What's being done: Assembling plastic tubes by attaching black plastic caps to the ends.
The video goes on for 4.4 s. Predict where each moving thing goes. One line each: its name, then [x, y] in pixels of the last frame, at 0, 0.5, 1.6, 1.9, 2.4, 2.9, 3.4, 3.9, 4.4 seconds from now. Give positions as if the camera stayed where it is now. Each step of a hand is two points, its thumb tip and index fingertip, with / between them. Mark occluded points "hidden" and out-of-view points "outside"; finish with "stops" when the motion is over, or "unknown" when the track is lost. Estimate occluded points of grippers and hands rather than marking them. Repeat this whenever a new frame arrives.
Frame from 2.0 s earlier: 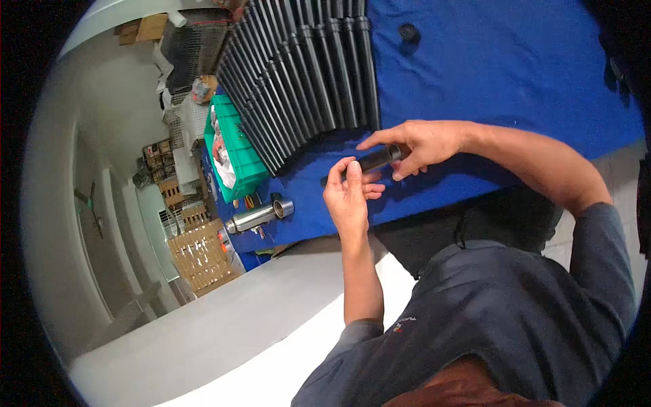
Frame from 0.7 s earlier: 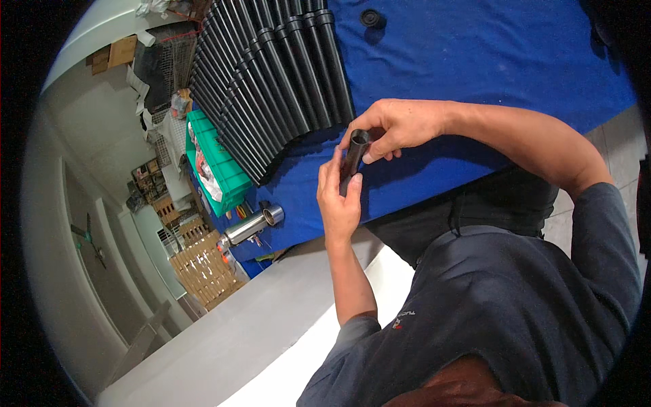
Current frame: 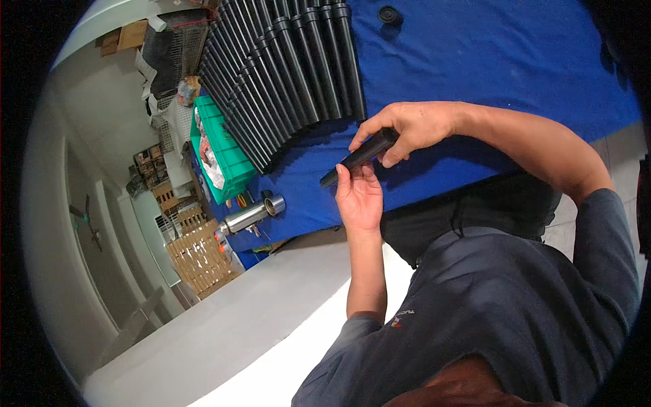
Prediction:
black plastic tube: [357, 159] [360, 151] [348, 157] [351, 161] [337, 168] [330, 167] [338, 160] [354, 154] [347, 156]
black plastic cap: [390, 15] [390, 15] [390, 15] [396, 11] [384, 128] [377, 132] [381, 132] [391, 122] [383, 127]
left hand: [335, 166]/[347, 155] [363, 161]/[344, 158] [355, 160]/[353, 141] [375, 160]/[362, 142] [354, 160]/[343, 148] [355, 151]/[341, 143] [362, 144]/[352, 136] [344, 163]/[338, 148] [337, 169]/[335, 150]
right hand: [391, 165]/[355, 151] [382, 153]/[356, 141] [378, 87]/[373, 61] [414, 26]/[385, 14] [394, 138]/[383, 122] [389, 141]/[375, 122] [392, 139]/[380, 120] [391, 136]/[383, 119] [387, 145]/[376, 128]

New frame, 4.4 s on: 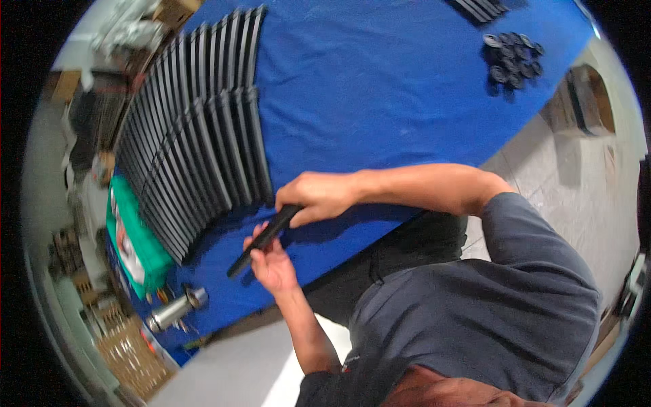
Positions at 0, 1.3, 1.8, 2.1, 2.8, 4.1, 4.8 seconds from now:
black plastic cap: [292, 210] [293, 208] [294, 212] [299, 207] [296, 207] [305, 206] [296, 214]
left hand: [253, 255]/[248, 237] [253, 254]/[249, 240] [257, 252]/[251, 238] [261, 250]/[253, 236] [264, 248]/[255, 233] [260, 239]/[262, 225] [253, 247]/[255, 229]

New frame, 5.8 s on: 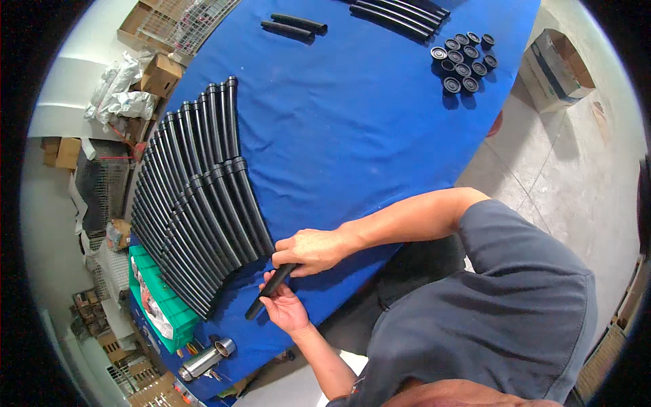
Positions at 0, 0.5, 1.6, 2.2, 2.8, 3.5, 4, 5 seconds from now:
black plastic tube: [269, 290] [268, 289] [270, 288] [275, 281] [294, 250] [244, 234] [261, 189] [266, 200]
black plastic cap: [291, 262] [290, 261] [292, 262] [289, 243] [279, 210] [223, 196] [250, 154] [249, 152]
left hand: [258, 300]/[261, 284] [259, 299]/[263, 284] [260, 298]/[262, 283] [264, 307]/[260, 290] [319, 276]/[285, 261] [268, 258]/[247, 246] [274, 201]/[262, 182] [259, 270]/[274, 286]
right hand: [293, 278]/[286, 264] [293, 277]/[286, 263] [293, 276]/[283, 261] [289, 259]/[285, 251] [275, 230]/[273, 220] [319, 274]/[314, 269] [335, 295]/[336, 288] [332, 290]/[338, 281]

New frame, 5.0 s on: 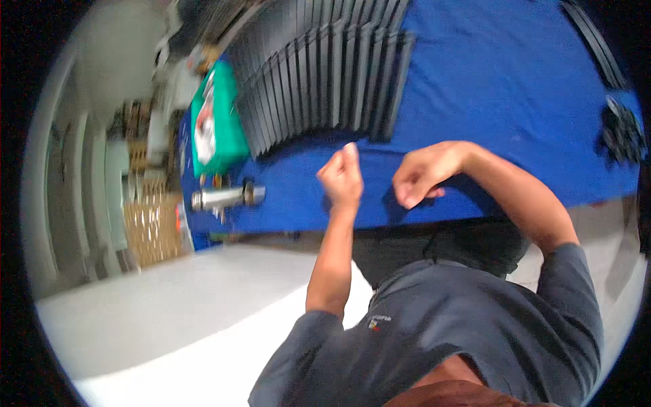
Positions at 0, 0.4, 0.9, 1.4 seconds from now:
left hand: [350, 143]/[350, 167] [352, 157]/[353, 179] [262, 180]/[246, 196] [262, 181]/[252, 195]
right hand: [409, 209]/[415, 205] [413, 204]/[414, 200] [409, 198]/[411, 195] [397, 199]/[402, 196]

